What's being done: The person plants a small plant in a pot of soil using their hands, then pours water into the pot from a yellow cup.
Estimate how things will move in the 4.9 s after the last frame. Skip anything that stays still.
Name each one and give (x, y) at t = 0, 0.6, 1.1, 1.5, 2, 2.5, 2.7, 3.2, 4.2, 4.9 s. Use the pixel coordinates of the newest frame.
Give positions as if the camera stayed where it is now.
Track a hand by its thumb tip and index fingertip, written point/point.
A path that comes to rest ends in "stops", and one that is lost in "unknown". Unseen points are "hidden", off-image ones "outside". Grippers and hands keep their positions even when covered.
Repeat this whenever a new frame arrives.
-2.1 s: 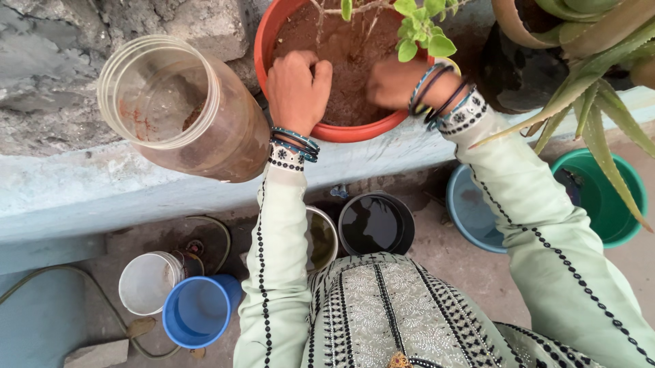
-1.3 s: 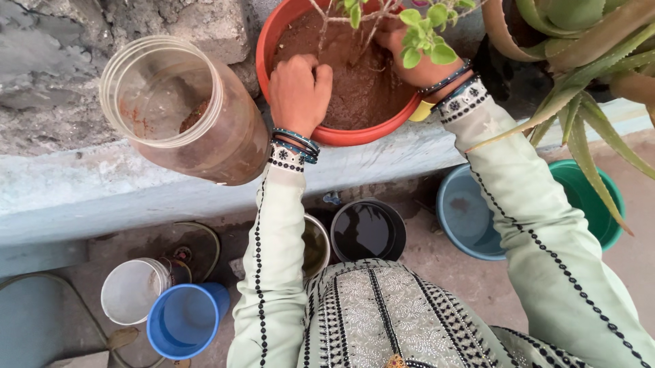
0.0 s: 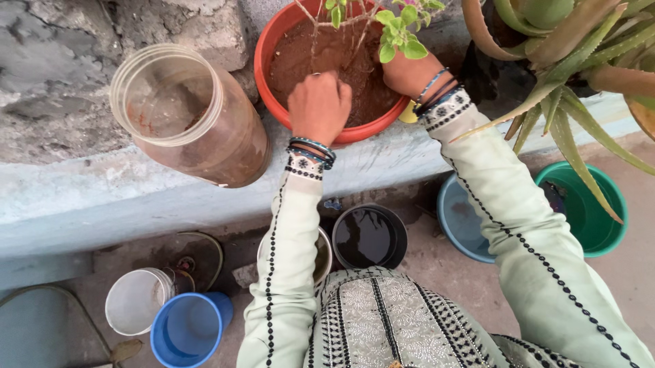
small yellow cup: (408, 112) (408, 112) (408, 112) (408, 112) (408, 112) (408, 112) (408, 112) (408, 112) (413, 100) (422, 82)
left hand: (342, 82)/(333, 91) (360, 91)/(347, 89) (356, 97)/(349, 90) (350, 91)/(343, 87) (354, 93)/(347, 87) (356, 97)/(347, 86) (353, 93)/(347, 82) (355, 92)/(345, 89) (352, 93)/(344, 90) (353, 97)/(346, 92)
right hand: (387, 61)/(382, 55) (368, 37)/(363, 32) (376, 40)/(371, 35) (386, 63)/(376, 52) (375, 63)/(376, 55) (382, 74)/(372, 62) (380, 80)/(372, 68) (435, 62)/(424, 62) (397, 90)/(397, 91) (413, 103)/(413, 100)

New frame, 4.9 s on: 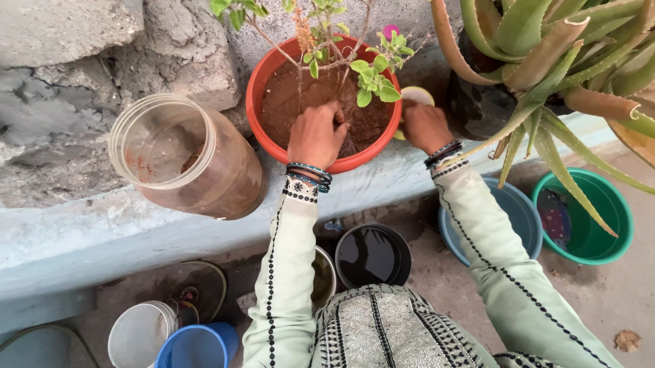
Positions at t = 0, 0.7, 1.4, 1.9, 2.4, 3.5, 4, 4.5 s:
small yellow cup: (413, 106) (422, 50) (399, 49) (400, 56) (408, 56) (413, 107) (374, 152) (374, 152)
left hand: (346, 126)/(339, 121) (353, 130)/(343, 101) (353, 130)/(350, 104) (354, 134)/(350, 106) (353, 132)/(349, 110) (355, 137)/(353, 106) stops
right hand: (407, 124)/(407, 120) (414, 79)/(414, 82) (393, 78)/(386, 65) (386, 84)/(378, 70) (388, 83)/(382, 73) (406, 113)/(407, 114) (412, 75)/(410, 67) (373, 82)/(374, 78)

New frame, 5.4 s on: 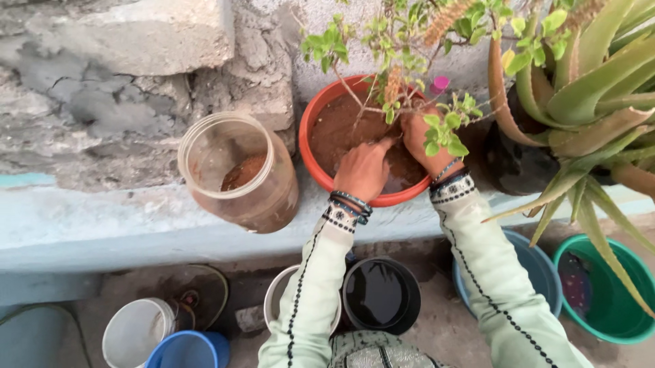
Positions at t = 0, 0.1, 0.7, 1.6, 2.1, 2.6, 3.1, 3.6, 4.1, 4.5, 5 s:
left hand: (383, 161)/(391, 140) (381, 160)/(389, 142) (378, 164)/(377, 147) (358, 136)/(354, 136) (363, 137)/(359, 135) (370, 143)/(367, 139) (367, 141)/(364, 136) (371, 144)/(368, 140) (381, 147)/(374, 136) (376, 147)/(367, 142) (379, 151)/(372, 151)
right hand: (409, 123)/(405, 118) (406, 126)/(405, 125) (403, 123)/(406, 121) (403, 123)/(405, 118) (400, 119)/(404, 115) (394, 131)/(394, 128) (400, 125)/(401, 125) (413, 118)/(415, 112) (416, 122)/(417, 109) (405, 122)/(408, 111) (411, 123)/(414, 120)

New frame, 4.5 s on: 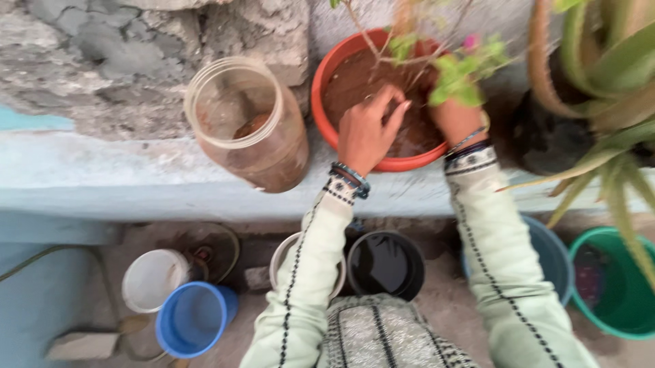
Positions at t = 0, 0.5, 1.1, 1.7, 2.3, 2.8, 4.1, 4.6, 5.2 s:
left hand: (407, 102)/(397, 97) (409, 108)/(402, 108) (412, 118)/(408, 115) (408, 122)/(403, 116) (401, 106)/(396, 103) (402, 109)/(395, 107) (436, 126)/(436, 104) (420, 120)/(412, 116) (414, 119)/(407, 119)
right hand: (437, 85)/(441, 74) (443, 88)/(446, 85) (443, 87)/(445, 84) (427, 103)/(426, 96) (444, 94)/(450, 88) (437, 96)/(442, 90) (429, 110)/(426, 91) (429, 120)/(437, 126) (451, 121)/(458, 118)

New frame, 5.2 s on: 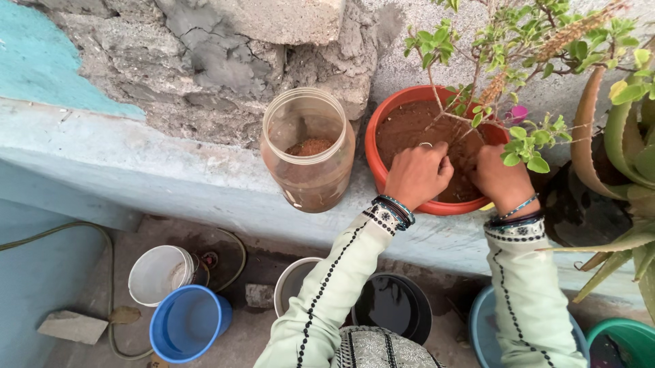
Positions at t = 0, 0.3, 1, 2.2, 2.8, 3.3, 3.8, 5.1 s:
right hand: (477, 169)/(483, 167) (473, 182)/(483, 172) (474, 177)/(485, 166) (483, 152)/(488, 151) (476, 153)/(477, 154) (469, 145)/(464, 139) stops

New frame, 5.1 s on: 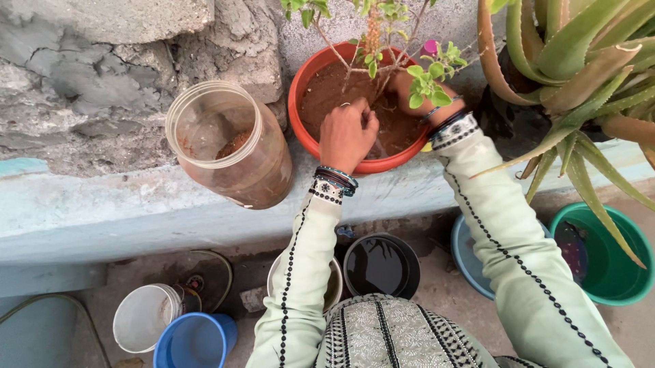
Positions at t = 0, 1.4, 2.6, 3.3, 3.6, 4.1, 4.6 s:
red plastic pot with plant: (361, 106) (358, 111) (366, 95) (364, 92) (369, 94) stops
left hand: (374, 114)/(365, 118) (370, 141)/(365, 151) (346, 85)/(344, 97) (349, 97)/(346, 106) (361, 107)/(359, 114) (372, 115)/(367, 127) (375, 121)/(371, 128)
right hand: (402, 91)/(390, 87) (411, 119)/(417, 133) (405, 69)/(414, 87) (408, 72)/(418, 91) (413, 77)/(428, 91) (423, 91)/(435, 106) (415, 92)/(437, 96)

